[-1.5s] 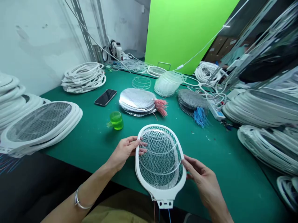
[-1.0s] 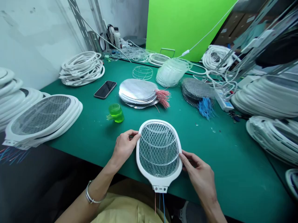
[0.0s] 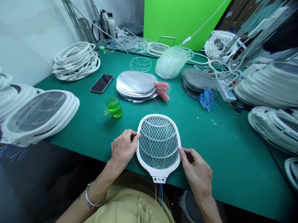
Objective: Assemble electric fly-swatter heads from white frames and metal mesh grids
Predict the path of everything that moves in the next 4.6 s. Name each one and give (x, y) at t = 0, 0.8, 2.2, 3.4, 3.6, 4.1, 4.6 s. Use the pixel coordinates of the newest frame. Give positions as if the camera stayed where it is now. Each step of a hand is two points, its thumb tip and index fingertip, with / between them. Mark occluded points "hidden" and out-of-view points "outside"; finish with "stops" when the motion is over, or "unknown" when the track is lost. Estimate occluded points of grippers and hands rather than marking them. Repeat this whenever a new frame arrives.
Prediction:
green glue bottle: (114, 108) (114, 108) (140, 152) (141, 108) (147, 102) (182, 113) (192, 145)
left hand: (139, 134)/(136, 137) (144, 159)/(145, 125) (143, 167)/(151, 155) (146, 116)/(145, 100) (154, 110)/(154, 94) (181, 119)/(191, 104) (187, 155)/(202, 144)
right hand: (181, 149)/(182, 153) (165, 167)/(177, 135) (162, 161)/(176, 132) (162, 162)/(175, 132) (162, 163)/(175, 132) (161, 164)/(174, 132) (189, 144)/(183, 126)

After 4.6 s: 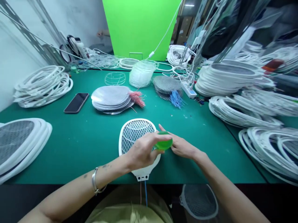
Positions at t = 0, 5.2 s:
green glue bottle: (163, 141) (90, 129)
left hand: (161, 152)/(168, 138) (95, 137)/(79, 126)

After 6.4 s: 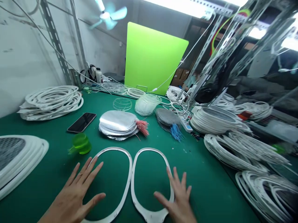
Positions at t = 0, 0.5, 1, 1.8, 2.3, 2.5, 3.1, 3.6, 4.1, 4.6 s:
diamond metal mesh with blue wire: hidden (168, 116) (168, 115) (169, 116) (168, 116) (169, 116) (172, 125) (159, 183) (156, 179) (155, 179)
right hand: (158, 183)/(168, 166) (177, 123)/(181, 125) (177, 122)/(180, 124) (186, 119)/(187, 120) (186, 115)/(186, 117) (188, 113)/(186, 115) (186, 134)/(183, 131) (169, 210)/(168, 195) (162, 201)/(165, 187) (159, 193)/(163, 183)

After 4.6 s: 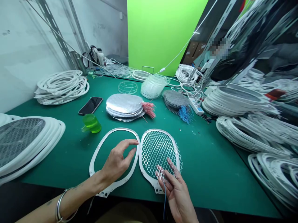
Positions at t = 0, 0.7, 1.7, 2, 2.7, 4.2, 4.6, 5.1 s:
translucent plastic spacer grid: hidden hidden hidden hidden hidden hidden (151, 82) (158, 111)
left hand: (135, 149)/(138, 144) (160, 161)/(163, 149) (159, 179)/(165, 161) (160, 211)/(162, 211) (161, 209)/(166, 209) (156, 126)/(160, 118) (156, 122)/(161, 113) (147, 159)/(150, 156)
right hand: (165, 167)/(170, 160) (162, 165)/(165, 164) (157, 172)/(153, 149) (158, 177)/(154, 150) (159, 183)/(154, 149) unknown

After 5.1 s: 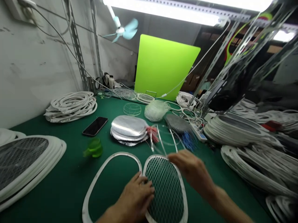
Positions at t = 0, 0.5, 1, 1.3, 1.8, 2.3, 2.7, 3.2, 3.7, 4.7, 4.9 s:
translucent plastic spacer grid: (164, 140) (162, 185) (163, 187) (162, 188) (160, 192) (161, 194) (160, 194) (161, 186) stops
left hand: (150, 197)/(154, 193) (159, 154)/(159, 154) (160, 155)/(161, 157) (159, 155)/(160, 158) (159, 156)/(160, 157) (158, 156)/(160, 157) (158, 156)/(160, 157) (158, 215)/(161, 212) (154, 222)/outside (149, 221)/outside (148, 220)/outside
right hand: (173, 157)/(167, 157) (171, 211)/(162, 207) (170, 211)/(161, 205) (167, 210)/(160, 205) (165, 158)/(164, 158) (165, 157)/(163, 159) (164, 157)/(165, 157) outside outside outside outside

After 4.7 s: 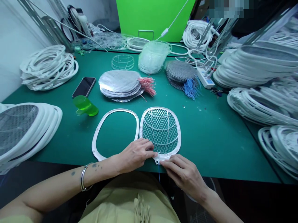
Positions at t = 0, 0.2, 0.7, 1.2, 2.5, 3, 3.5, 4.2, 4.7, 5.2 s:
white oval swatter frame: (115, 134) (115, 134) (115, 134) (115, 134) (123, 132) (132, 121) (132, 121) (132, 121) (137, 136) (135, 135)
translucent plastic spacer grid: (160, 131) (160, 131) (160, 131) (161, 130) (189, 132) stops
diamond metal mesh with blue wire: hidden hidden hidden hidden (182, 63) (183, 64) (184, 64) (194, 41) (147, 128) (134, 133)
left hand: (146, 151)/(156, 155) (145, 151)/(157, 155) (147, 151)/(156, 154) (147, 155)/(157, 154) (150, 143)/(153, 121) unknown
right hand: (168, 167)/(160, 162) (168, 167)/(160, 162) (168, 166)/(161, 159) (167, 164)/(160, 155) (208, 105)/(205, 104) unknown

